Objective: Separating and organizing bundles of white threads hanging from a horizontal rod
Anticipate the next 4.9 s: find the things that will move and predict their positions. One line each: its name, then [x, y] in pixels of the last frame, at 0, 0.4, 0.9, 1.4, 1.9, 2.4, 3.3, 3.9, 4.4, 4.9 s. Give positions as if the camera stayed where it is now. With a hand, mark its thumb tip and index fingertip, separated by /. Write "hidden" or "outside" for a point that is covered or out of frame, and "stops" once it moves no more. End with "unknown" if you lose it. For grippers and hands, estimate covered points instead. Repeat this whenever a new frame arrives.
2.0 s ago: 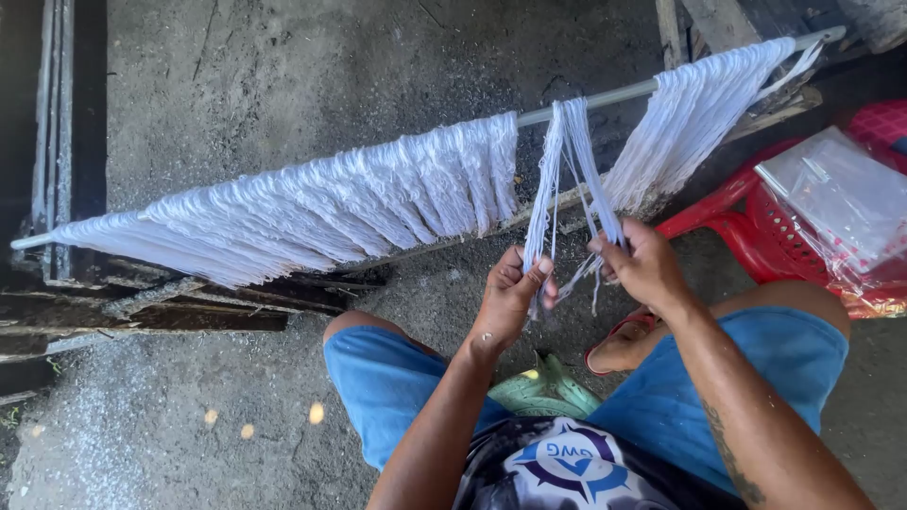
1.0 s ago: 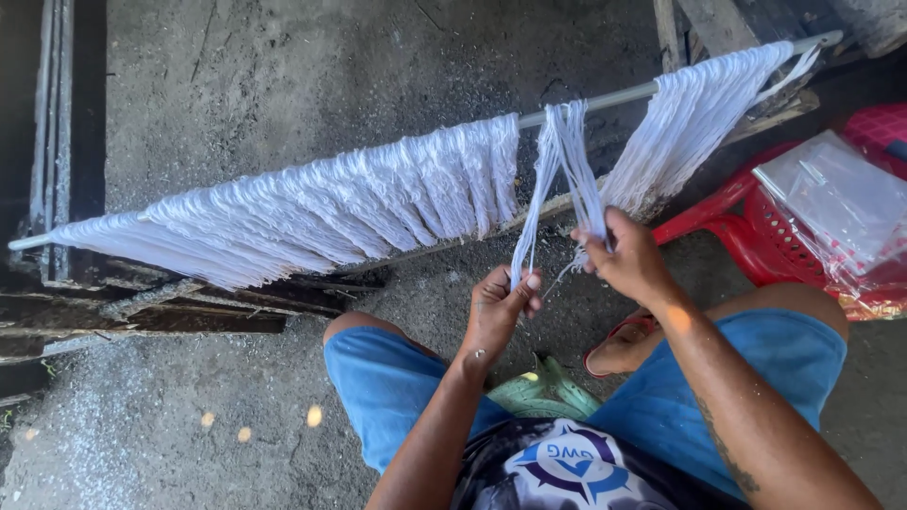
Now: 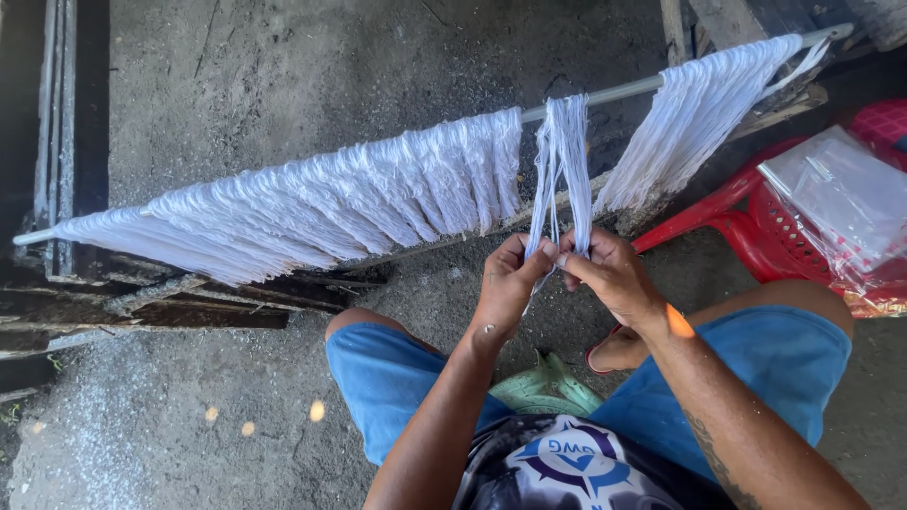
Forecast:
bundle of white threads: [564, 170] [567, 166] [559, 174] [579, 164] [562, 175] [567, 176] [568, 177] [575, 168] [678, 149] hidden
left hand: [552, 246]/[551, 250] [525, 256]/[531, 258] [541, 262]/[552, 278] [499, 243]/[507, 241] [529, 264]/[537, 269] [536, 270]/[534, 267] [524, 278]/[522, 275] [530, 294]/[541, 291] [534, 299]/[534, 289] [500, 142]/[505, 113]
right hand: [557, 256]/[558, 250] [601, 229]/[599, 226] [537, 237]/[546, 244] [606, 213]/[611, 231] [539, 252]/[543, 251] [547, 255]/[551, 252] [561, 256]/[562, 263] [580, 242]/[579, 238] [696, 233]/[690, 221] [555, 208]/[545, 200]

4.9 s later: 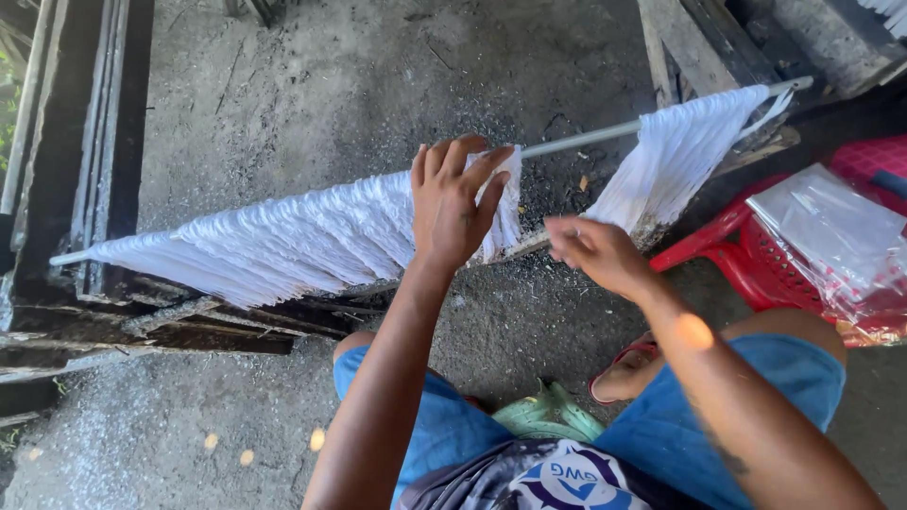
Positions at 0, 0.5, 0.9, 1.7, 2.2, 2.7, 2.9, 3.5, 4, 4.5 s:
bundle of white threads: [510, 198] [552, 176] [566, 167] [581, 226] [570, 221] [563, 205] [556, 194] [561, 215] [556, 208] [557, 206]
left hand: [505, 175]/[509, 150] [510, 171]/[500, 154] [499, 181]/[495, 155] [538, 244]/[542, 230] [588, 269]/[583, 275] [552, 248]/[559, 240] [537, 246]/[547, 247] [584, 269]/[579, 271] [560, 265]/[557, 265] [559, 273]/[564, 272]
right hand: [556, 236]/[546, 229] [576, 163]/[571, 159] [564, 158]/[561, 159] [585, 313]/[568, 311] [584, 257]/[581, 251] [607, 273]/[598, 271] [652, 244]/[647, 243] [591, 307]/[588, 303] [611, 264]/[604, 264] [592, 307]/[585, 312]

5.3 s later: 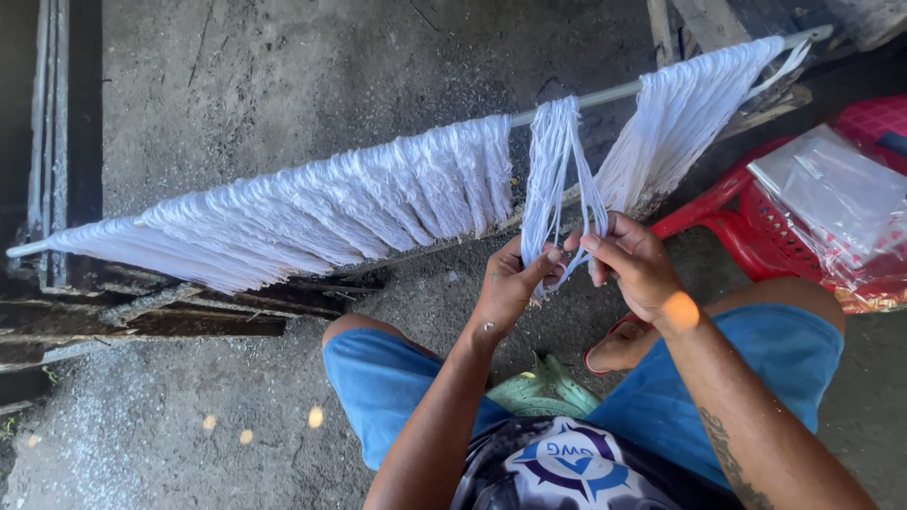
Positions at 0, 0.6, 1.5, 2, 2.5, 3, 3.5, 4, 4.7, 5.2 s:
bundle of white threads: [553, 181] [547, 177] [541, 181] [538, 183] [542, 182] [544, 178] [543, 187] [544, 198] [556, 177] [563, 171]
left hand: [558, 251]/[555, 253] [554, 235]/[555, 233] [553, 262]/[548, 264] [546, 264]/[544, 269] [559, 261]/[553, 269] [507, 239]/[521, 242] [536, 255]/[537, 260] [568, 264]/[568, 270] [518, 252]/[533, 242] [503, 270]/[516, 263]
right hand: [585, 237]/[588, 240] [605, 238]/[603, 241] [577, 234]/[576, 236] [586, 232]/[572, 231] [549, 238]/[550, 239] [592, 237]/[582, 253] [586, 258]/[577, 277] [568, 241]/[556, 231] [599, 232]/[586, 240] [609, 225]/[613, 237]

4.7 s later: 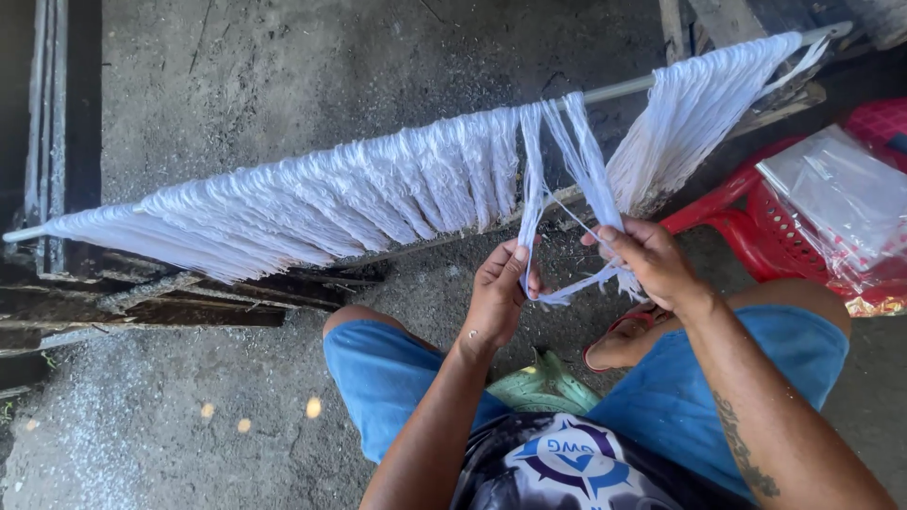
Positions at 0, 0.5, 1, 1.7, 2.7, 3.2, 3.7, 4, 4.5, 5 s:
bundle of white threads: [564, 173] [572, 167] [551, 179] [572, 168] [570, 173] [560, 178] [590, 167] [583, 182] [578, 179] [572, 189]
left hand: [524, 249]/[539, 239] [508, 267]/[521, 259] [522, 268]/[536, 268] [513, 265]/[524, 268] [515, 267]/[523, 257] [525, 267]/[523, 268] [497, 266]/[511, 265] [523, 266]/[532, 265] [532, 263]/[534, 264] [554, 332]/[555, 342]
right hand: [606, 230]/[593, 237] [617, 223]/[620, 235] [527, 262]/[522, 260] [601, 225]/[594, 239] [586, 228]/[572, 234] [541, 250]/[544, 251] [608, 221]/[609, 230] [576, 263]/[579, 263] [573, 265]/[581, 265] [554, 288]/[557, 292]

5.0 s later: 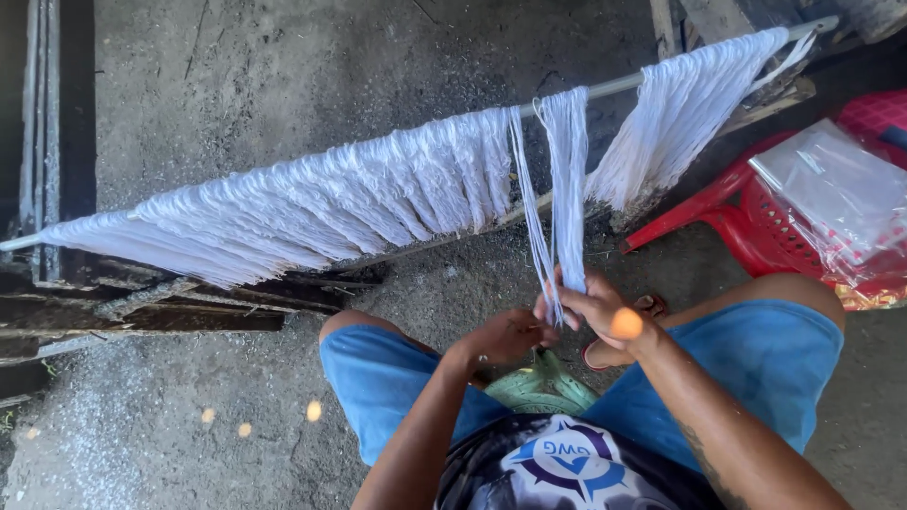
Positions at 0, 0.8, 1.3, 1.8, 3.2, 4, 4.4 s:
left hand: [549, 330]/[550, 339] [575, 232]/[591, 231] [570, 255]/[568, 218] [593, 221]/[584, 220] [578, 227]/[574, 223] [576, 238]/[567, 230] [548, 235]/[556, 231]
right hand: [547, 286]/[551, 290] [610, 202]/[604, 191] [548, 247]/[534, 253] [572, 325]/[567, 314] [585, 286]/[582, 278] [581, 227]/[581, 222] [601, 225]/[601, 243]

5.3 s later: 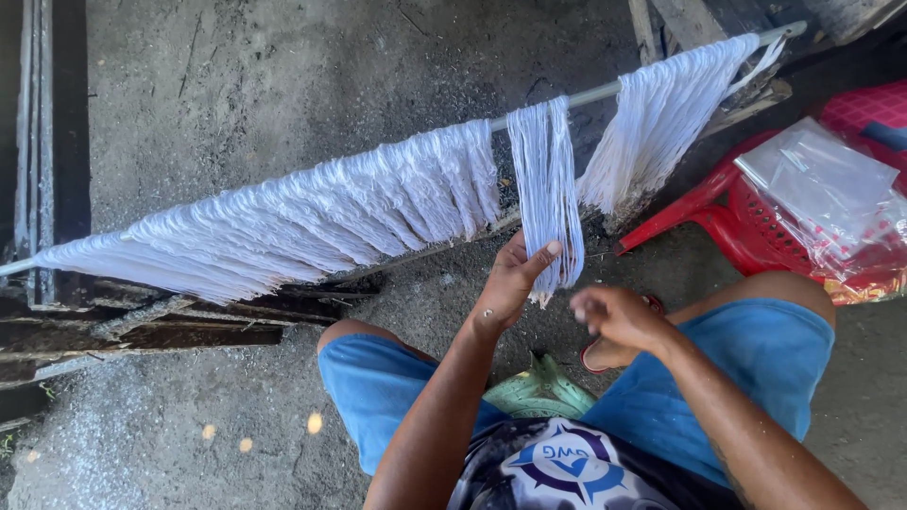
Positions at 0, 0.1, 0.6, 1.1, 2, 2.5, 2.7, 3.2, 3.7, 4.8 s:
bundle of white threads: [546, 191] [544, 190] [549, 182] [550, 186] [669, 146] hidden hidden hidden hidden hidden
bundle of white threads: hidden hidden hidden hidden [480, 172] [480, 172] [489, 155] [527, 142] [530, 139] [543, 212]
left hand: [563, 235]/[562, 224] [562, 234]/[563, 229] [528, 237]/[538, 236] [547, 271]/[560, 284] [481, 246]/[491, 235] [468, 145]/[471, 121] [459, 145]/[465, 125] [463, 147]/[466, 127] [472, 148]/[463, 127] [508, 217]/[524, 209]
right hand: [580, 311]/[576, 307] [592, 256]/[583, 252] [594, 224]/[590, 227] [575, 229]/[567, 235] [700, 207]/[689, 216] [503, 147]/[496, 134] [514, 136]/[509, 132] [554, 118]/[556, 114] [541, 119]/[539, 118] [542, 304]/[534, 315]

